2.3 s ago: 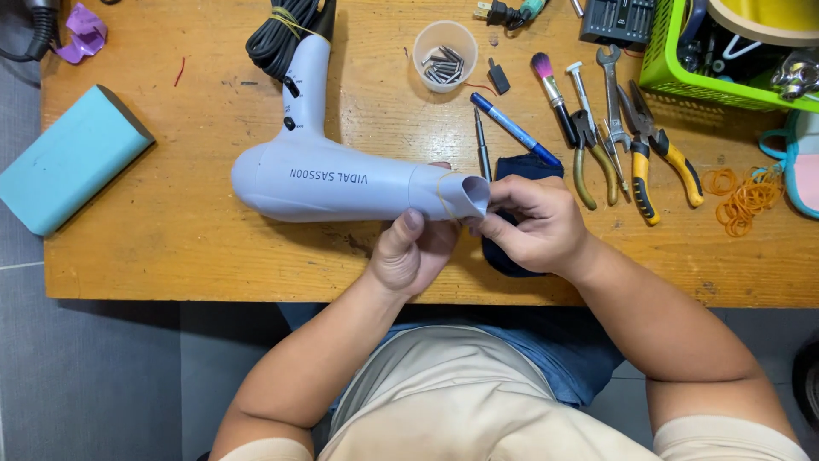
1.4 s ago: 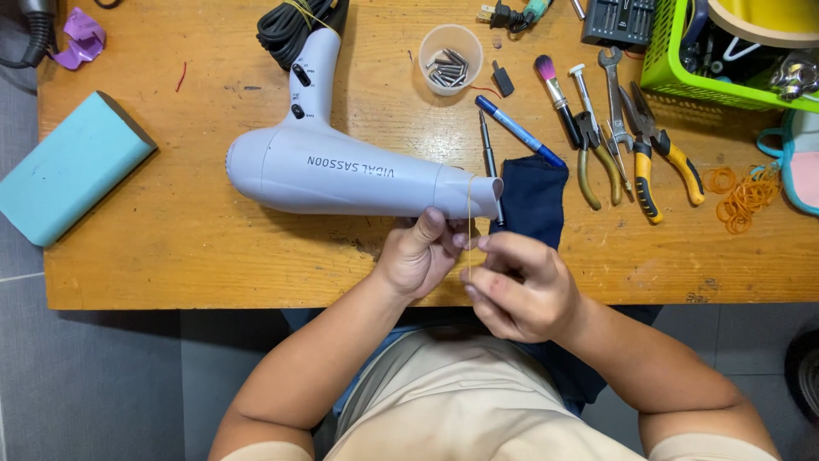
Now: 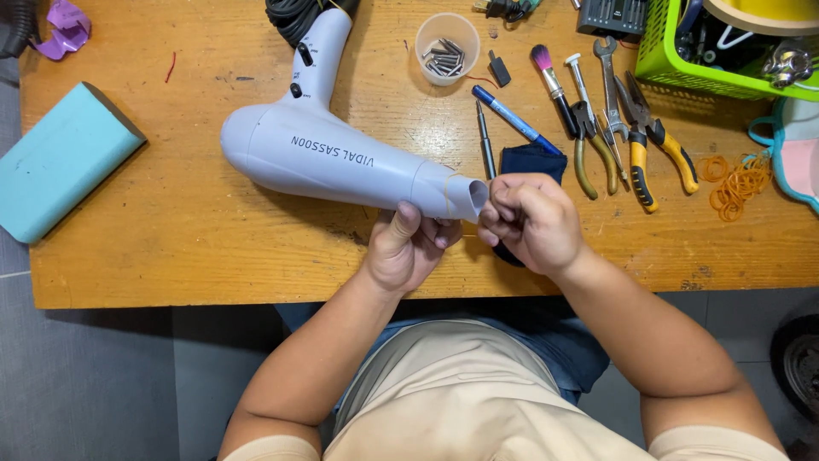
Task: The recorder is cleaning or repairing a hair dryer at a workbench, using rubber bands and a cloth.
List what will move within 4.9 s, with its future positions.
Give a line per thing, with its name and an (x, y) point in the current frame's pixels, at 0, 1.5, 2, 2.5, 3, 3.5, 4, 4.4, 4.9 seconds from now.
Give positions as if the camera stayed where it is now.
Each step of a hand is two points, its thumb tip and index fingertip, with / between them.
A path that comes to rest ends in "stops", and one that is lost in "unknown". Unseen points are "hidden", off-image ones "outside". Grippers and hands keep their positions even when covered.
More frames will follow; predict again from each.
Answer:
lavender hair dryer: (320, 143) (330, 139) (327, 138) (317, 141) (312, 135) (311, 127) (313, 128) (314, 128) (326, 131)
yellow rubber band: (450, 196) (483, 173) (466, 200) (445, 199) (428, 209) (420, 205) (420, 197) (419, 203) (429, 208)
left hand: (412, 203)/(434, 202) (436, 203)/(453, 187) (439, 201)/(441, 205) (414, 190)/(431, 212) (390, 199)/(432, 191) (378, 196)/(425, 177) (374, 202)/(410, 174) (376, 200)/(407, 173) (391, 208)/(416, 174)
right hand: (497, 198)/(514, 217) (523, 157)/(473, 176) (465, 270)/(449, 237) (451, 254)/(443, 236) (425, 292)/(418, 261) (435, 272)/(426, 242) (440, 246)/(448, 234) (458, 236)/(465, 241) (512, 203)/(490, 217)

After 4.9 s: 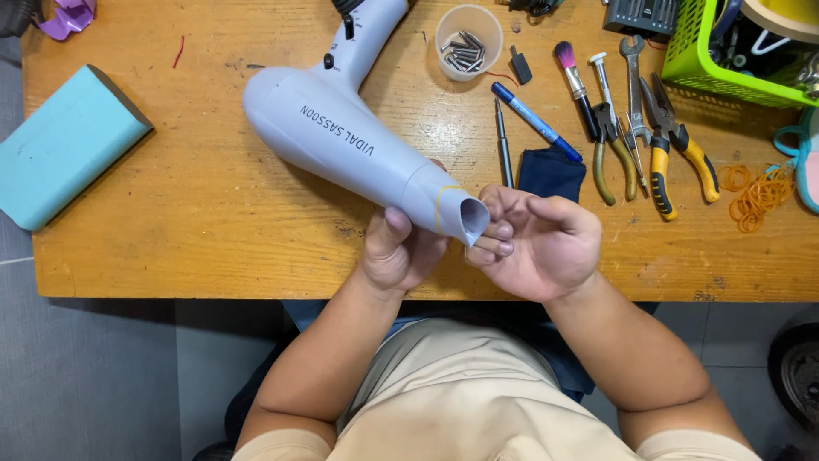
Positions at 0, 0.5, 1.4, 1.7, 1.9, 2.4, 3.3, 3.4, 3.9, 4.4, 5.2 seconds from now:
lavender hair dryer: (335, 124) (329, 145) (321, 166) (322, 181) (322, 195) (349, 188) (381, 195) (380, 191) (383, 194) (398, 159) (388, 184)
yellow rubber band: (438, 207) (458, 193) (480, 195) (488, 194) (481, 194) hidden hidden hidden (512, 114) (488, 57) (381, 218)
left hand: (398, 205)/(425, 172) (414, 202)/(458, 176) (444, 222)/(458, 191) (462, 224)/(458, 203) (458, 220)/(451, 189) (458, 311)/(475, 254) (494, 187)/(478, 143) (492, 186)/(476, 142) (492, 174)/(477, 108) (465, 157)/(480, 36) (345, 267)/(355, 104)
right hand: (523, 206)/(499, 219) (645, 173)/(488, 174) (635, 143)/(503, 178) (504, 162)/(488, 189) (480, 172)/(471, 177) (505, 140)/(491, 149) (514, 116)/(512, 145) (509, 122)/(501, 140) (547, 114)/(542, 67) (527, 134)/(560, 61) (505, 180)/(546, 101)

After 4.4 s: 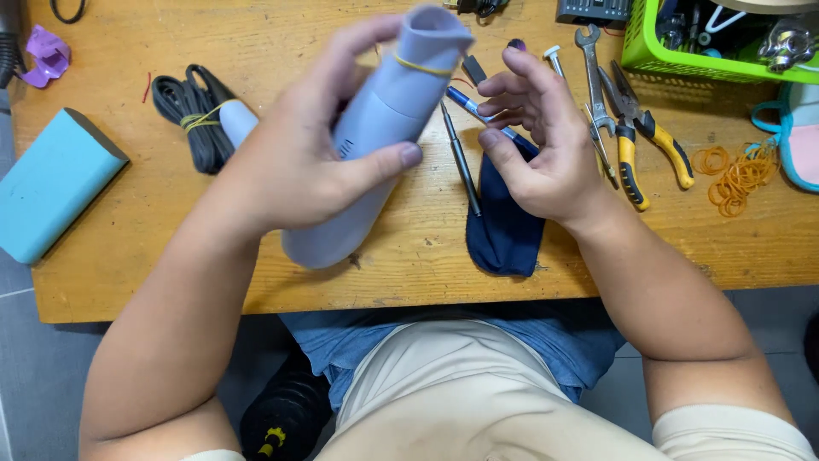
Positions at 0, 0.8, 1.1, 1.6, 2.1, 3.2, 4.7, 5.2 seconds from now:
lavender hair dryer: (346, 173) (300, 197) (311, 201) (314, 202) (316, 201) (321, 198) (318, 215) (321, 229)
yellow rubber band: (420, 68) (297, 230) (323, 233) (332, 233) (330, 227) (330, 221) (199, 245) (183, 294)
left hand: (412, 166)/(410, 49) (256, 280)/(267, 123) (245, 275)/(286, 138) (248, 267)/(305, 129) (212, 256)/(306, 122) (202, 235)/(322, 110) (353, 271)/(310, 175) (337, 294)/(305, 197)
right hand: (484, 139)/(502, 65) (451, 184)/(472, 104) (383, 261)/(380, 154) (374, 234)/(392, 163) (365, 239)/(389, 166) (370, 245)/(399, 169) (690, 162)/(692, 155) (692, 155)/(708, 147)

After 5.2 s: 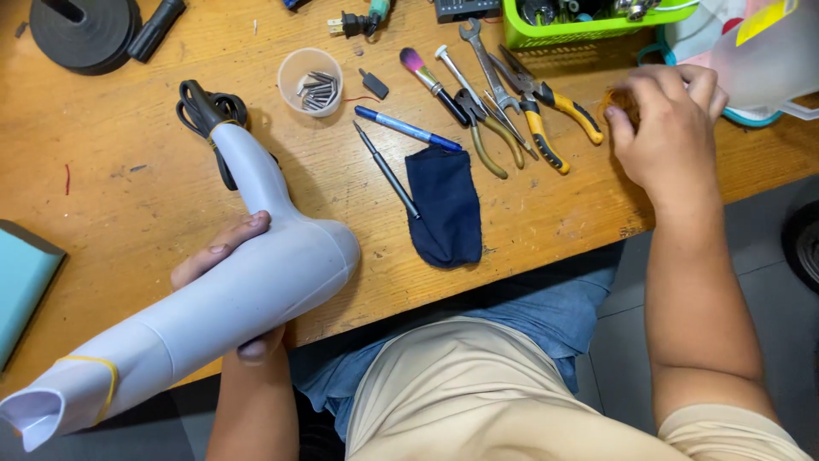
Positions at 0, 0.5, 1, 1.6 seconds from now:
yellow rubber band: (110, 374) (123, 360) (147, 347) (144, 349)
orange rubber band: hidden hidden (613, 115) (427, 182)
left hand: (277, 333)/(223, 249) (242, 347)/(216, 251) stops
right hand: (610, 108)/(623, 96) (617, 97)/(621, 94) (605, 106)/(607, 105) (433, 192)/(422, 189)

